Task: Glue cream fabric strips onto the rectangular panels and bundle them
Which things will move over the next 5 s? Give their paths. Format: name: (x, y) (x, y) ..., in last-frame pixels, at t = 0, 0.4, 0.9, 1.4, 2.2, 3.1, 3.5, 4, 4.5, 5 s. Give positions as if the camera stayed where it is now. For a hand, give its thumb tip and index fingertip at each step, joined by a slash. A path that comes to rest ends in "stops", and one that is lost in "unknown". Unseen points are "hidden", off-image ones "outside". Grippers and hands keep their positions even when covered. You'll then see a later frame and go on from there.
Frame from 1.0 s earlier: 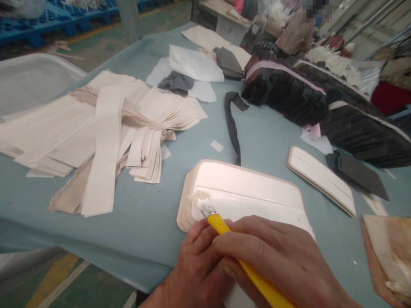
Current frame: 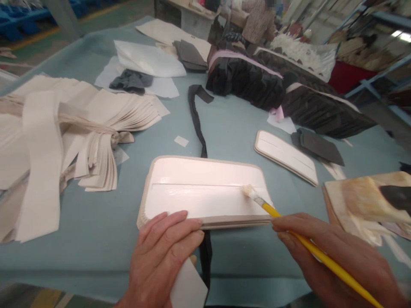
yellow-handled glue brush: (299, 237) (314, 222) (277, 231) (212, 235) (284, 248) (256, 283) (204, 185) (187, 163) stops
cream fabric strip: (189, 287) (188, 281) (185, 284) (193, 288) (124, 305) outside (171, 222) (168, 200) (171, 199) (176, 196)
left hand: (182, 255)/(200, 237) (183, 250)/(203, 234) (181, 252)/(201, 234) (184, 262)/(201, 237) outside/(185, 263) outside/(199, 258) (112, 232)/(126, 212) (117, 203)/(129, 192) (127, 196)/(135, 189) (148, 191)/(156, 186)
right hand: (285, 239)/(277, 230) (296, 217)/(292, 214) (266, 224)/(258, 223) (199, 227)/(186, 229) (259, 271)/(239, 266) (206, 305)/outside (188, 207)/(184, 217) (177, 179)/(177, 184) stops

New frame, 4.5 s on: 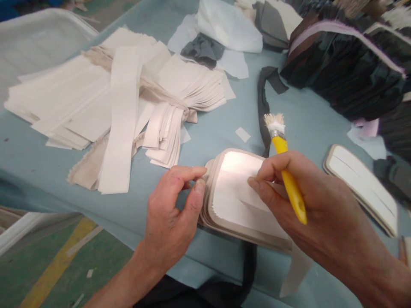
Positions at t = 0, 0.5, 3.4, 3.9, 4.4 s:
yellow-handled glue brush: (285, 166) (281, 165) (382, 199) (377, 197) (405, 210)
cream fabric strip: (257, 205) (257, 202) (286, 200) (278, 195) (271, 192)
left hand: (199, 182)/(206, 176) (216, 182)/(227, 179) unknown
right hand: (262, 180)/(265, 186) (258, 181)/(259, 186) (350, 207)/(349, 209) (344, 206)/(344, 208) (352, 212)/(358, 212)

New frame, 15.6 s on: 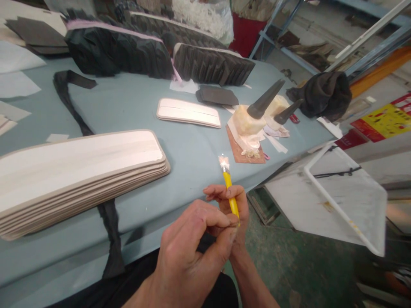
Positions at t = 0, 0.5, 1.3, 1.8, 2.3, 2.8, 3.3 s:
yellow-handled glue brush: (229, 187) (231, 187) (237, 213) (262, 225) (278, 234) (296, 236) (284, 225)
left hand: (228, 223)/(229, 238) (230, 229)/(227, 245) (223, 251)/(219, 259) (239, 242)/(250, 248) (258, 241)/(258, 251) (265, 232)/(259, 248) (290, 242)/(280, 253)
right hand: (218, 206)/(226, 202) (234, 226)/(228, 200) (221, 225)/(219, 226) (249, 235)/(243, 238) (265, 234)/(268, 246) (285, 232)/(284, 244) (318, 242)/(283, 239)

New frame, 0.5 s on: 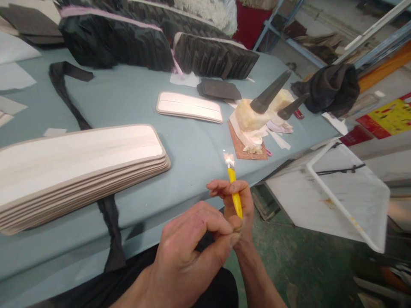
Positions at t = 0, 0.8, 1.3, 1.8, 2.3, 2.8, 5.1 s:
yellow-handled glue brush: (234, 184) (240, 210) (265, 223) (281, 231) (299, 233) (286, 222) hidden
left hand: (232, 227)/(229, 243) (224, 249)/(221, 257) (241, 239)/(253, 246) (260, 238)/(260, 248) (268, 229)/(260, 245) (294, 239)/(283, 251) unknown
right hand: (237, 224)/(230, 196) (223, 222)/(221, 223) (251, 232)/(245, 235) (267, 231)/(270, 243) (287, 229)/(285, 241) (322, 240)/(285, 236) unknown

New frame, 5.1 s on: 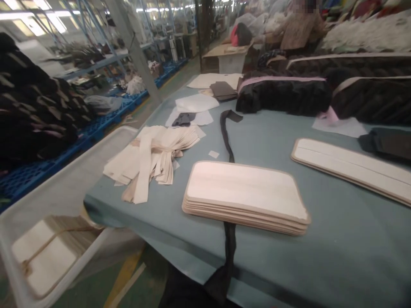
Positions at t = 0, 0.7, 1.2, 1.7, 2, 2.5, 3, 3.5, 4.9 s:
yellow-handled glue brush: hidden (363, 214) (337, 211) (341, 221) (304, 206) (269, 197) (275, 209) (339, 189) (315, 182)
thick stack of rectangular panels: (244, 197) (244, 197) (230, 192) (241, 195) (239, 195) (242, 195) (241, 196) (233, 190) (245, 193)

